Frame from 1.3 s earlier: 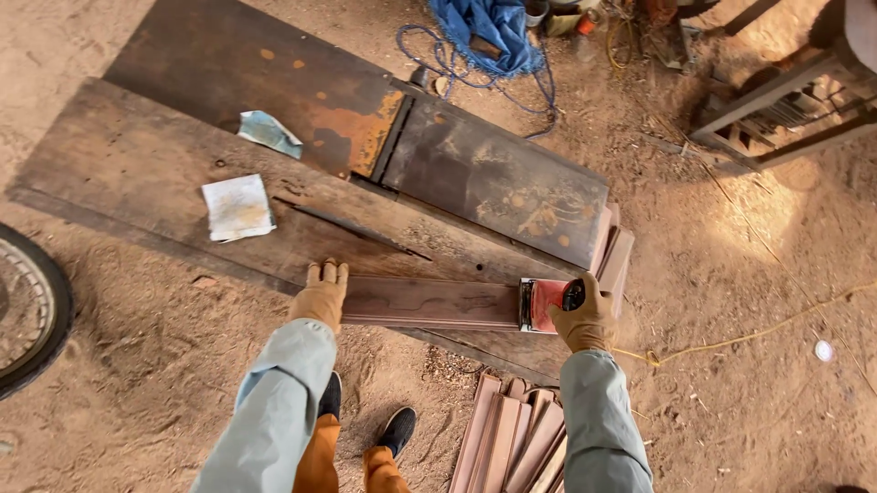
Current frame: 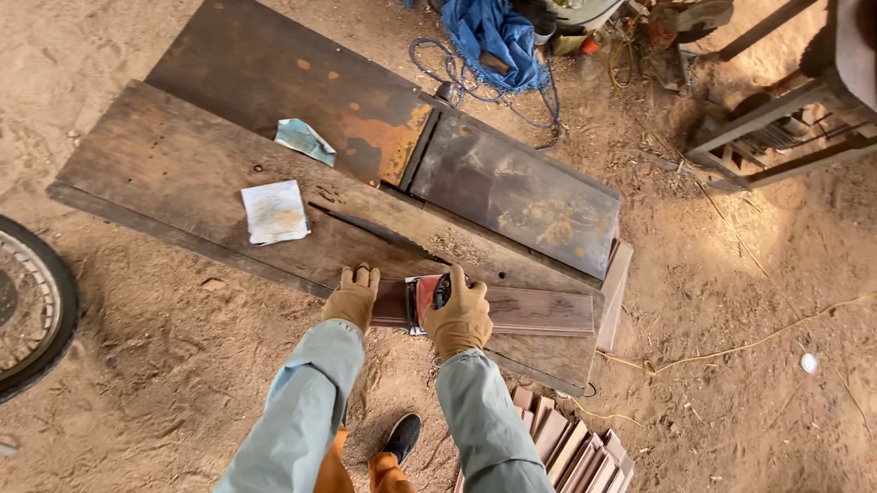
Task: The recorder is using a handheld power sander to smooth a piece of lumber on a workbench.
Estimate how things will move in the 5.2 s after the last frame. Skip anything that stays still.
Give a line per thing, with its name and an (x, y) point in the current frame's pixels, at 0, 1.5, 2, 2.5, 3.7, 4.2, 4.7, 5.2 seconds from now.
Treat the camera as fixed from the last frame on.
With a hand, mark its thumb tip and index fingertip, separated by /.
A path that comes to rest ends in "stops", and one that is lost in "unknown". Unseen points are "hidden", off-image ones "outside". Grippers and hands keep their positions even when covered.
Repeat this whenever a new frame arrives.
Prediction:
red handheld power sander: (433, 303) (552, 305) (470, 300) (455, 304) (591, 306) (533, 303) (442, 303) (400, 299)
left hand: (365, 300)/(376, 266) (357, 326)/(368, 266) (362, 298)/(374, 265) (358, 302)/(371, 267) (366, 325)/(374, 264) (358, 312)/(375, 266) (362, 299)/(372, 264) (353, 307)/(361, 265)
right hand: (429, 296)/(450, 269) (552, 307)/(577, 279) (473, 300)/(493, 267) (458, 306)/(472, 270) (594, 309)/(619, 285) (534, 308)/(562, 274) (445, 306)/(468, 271) (402, 301)/(425, 266)

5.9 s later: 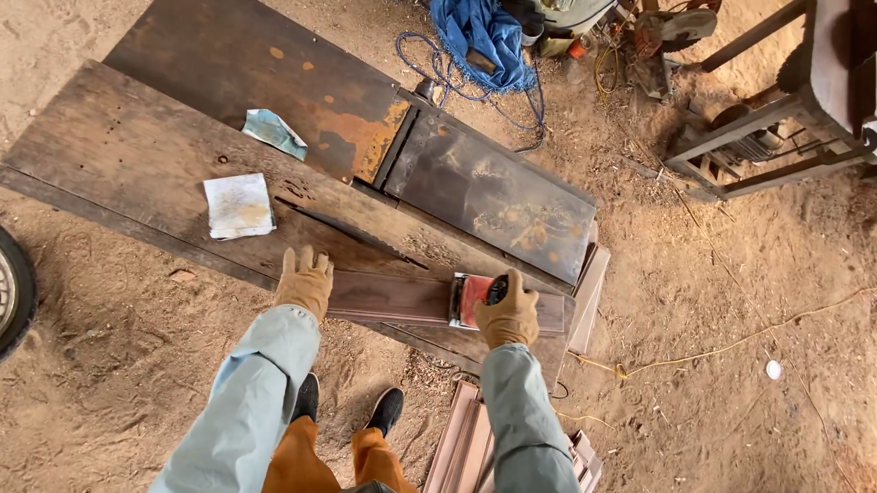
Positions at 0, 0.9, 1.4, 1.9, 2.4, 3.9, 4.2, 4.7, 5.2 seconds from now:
red handheld power sander: (480, 300) (573, 309) (508, 305) (400, 299) (426, 293) (538, 299) (491, 295) (394, 286) (365, 268)
dark reddish-brown wooden plank: (436, 303) (442, 303) (446, 303) (450, 306) (440, 301) (437, 297) (436, 297) (446, 295) (458, 293)
left hand: (321, 297)/(332, 260) (320, 286)/(324, 255) (325, 294)/(333, 257) (323, 289)/(336, 256) (320, 294)/(336, 255) (317, 296)/(335, 254) (315, 283)/(339, 252) (323, 294)/(320, 286) (315, 294)/(327, 288)
right hand: (480, 303)/(509, 272) (573, 311)/(597, 290) (506, 306)/(530, 282) (401, 301)/(422, 267) (427, 296)/(452, 262) (539, 303)/(565, 277) (491, 297)/(519, 267) (394, 283)/(419, 253) (367, 268)/(391, 236)

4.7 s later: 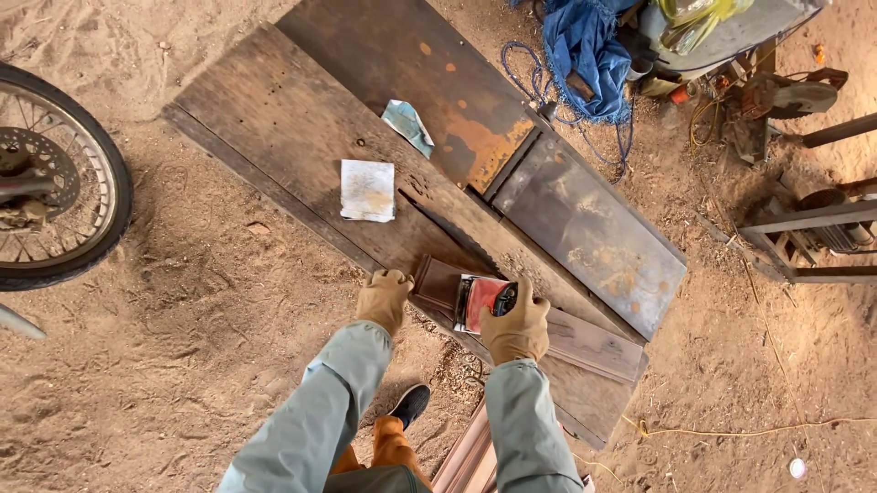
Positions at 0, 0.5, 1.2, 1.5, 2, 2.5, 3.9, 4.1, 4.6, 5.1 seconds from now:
red handheld power sander: (485, 304) (462, 281) (488, 299) (559, 327) (621, 349) (617, 366) (522, 334) (569, 353) (627, 375) (585, 362)
dark reddish-brown wooden plank: (528, 322) (534, 321) (530, 318) (526, 317) (519, 323) (504, 332) (491, 333) (492, 333) (501, 339) (502, 337)
left hand: (408, 293)/(403, 284) (392, 289)/(403, 284) (417, 292)/(416, 271) (480, 331)/(484, 303) (545, 364)/(541, 302) (524, 374)/(526, 311) (404, 334)/(426, 272) (407, 339)/(425, 274) (407, 342)/(426, 275) (413, 342)/(432, 275)
right hand: (486, 301)/(517, 278) (465, 281)/(495, 256) (492, 302)/(524, 277) (558, 329)/(598, 310) (621, 354)/(651, 341) (615, 373)/(649, 358) (520, 330)/(544, 316) (569, 353)/(594, 332) (626, 378)/(653, 366) (582, 363)/(615, 347)

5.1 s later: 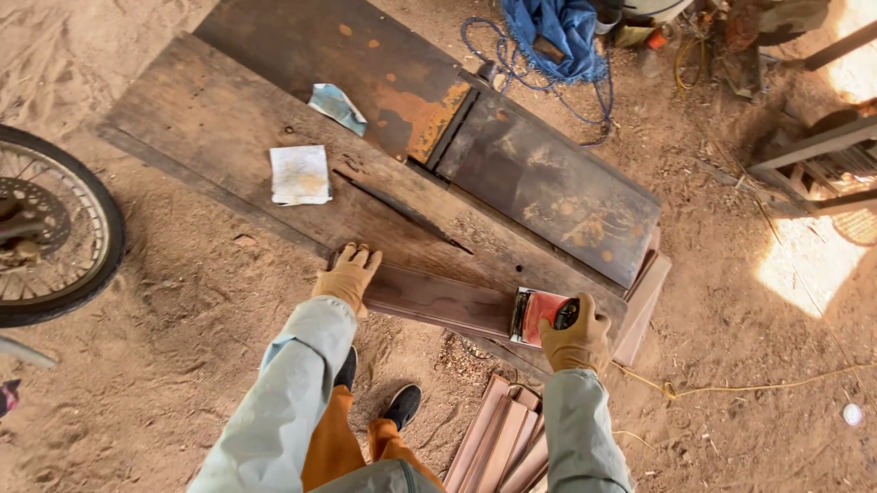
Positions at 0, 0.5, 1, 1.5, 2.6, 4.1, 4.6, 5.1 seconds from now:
red handheld power sander: (544, 318) (446, 297) (408, 291) (497, 314) (526, 323) (328, 276) (397, 289) (489, 305)
left hand: (365, 318)/(379, 250) (362, 317)/(376, 251) (359, 314)/(374, 252) (364, 321)/(374, 252) (362, 323)/(375, 252) (296, 274)/(340, 287) (337, 299)/(317, 265) (367, 326)/(377, 252)
right hand: (540, 320)/(574, 298) (446, 300)/(475, 272) (403, 297)/(434, 266) (495, 319)/(529, 290) (524, 326)/(561, 306) (323, 283)/(355, 250) (394, 294)/(424, 261) (489, 307)/(525, 283)

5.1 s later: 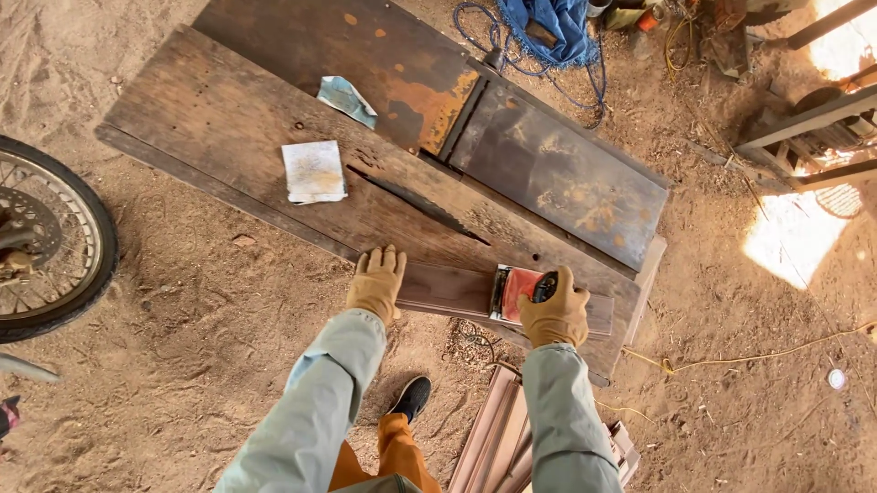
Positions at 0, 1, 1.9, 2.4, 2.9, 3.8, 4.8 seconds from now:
red handheld power sander: (522, 294) (613, 308) (518, 300) (424, 288) (373, 278) (484, 293) (617, 301)
left hand: (400, 323)/(405, 248) (402, 325)/(401, 248) (321, 292)/(358, 298) (320, 284)/(370, 297) (320, 283)/(381, 290) (337, 274)/(354, 289) (447, 322)/(449, 256)
right hand: (522, 296)/(557, 270) (614, 309)/(643, 287) (515, 299)/(549, 273) (427, 283)/(454, 259) (371, 284)/(399, 246) (483, 294)/(512, 265) (618, 302)/(647, 277)

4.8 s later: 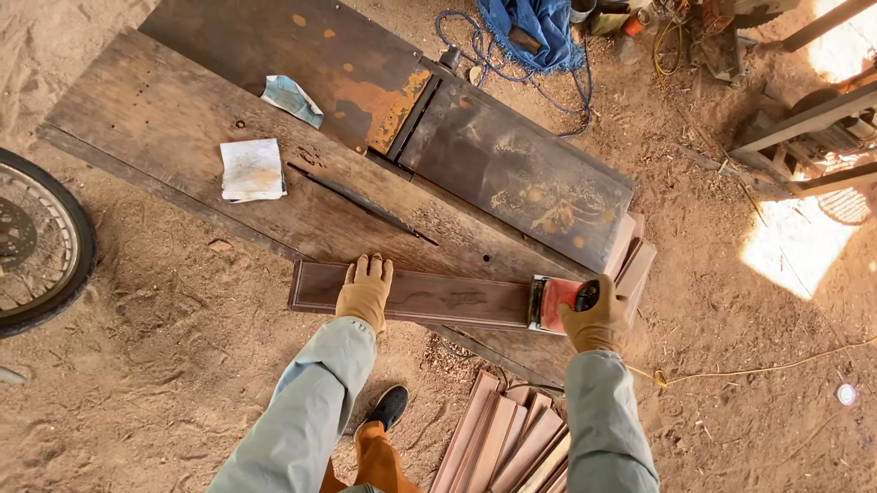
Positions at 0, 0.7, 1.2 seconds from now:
red handheld power sander: (562, 305) (466, 297) (563, 306)
right hand: (563, 306)/(593, 281) (463, 288)/(489, 269) (561, 307)/(589, 281)

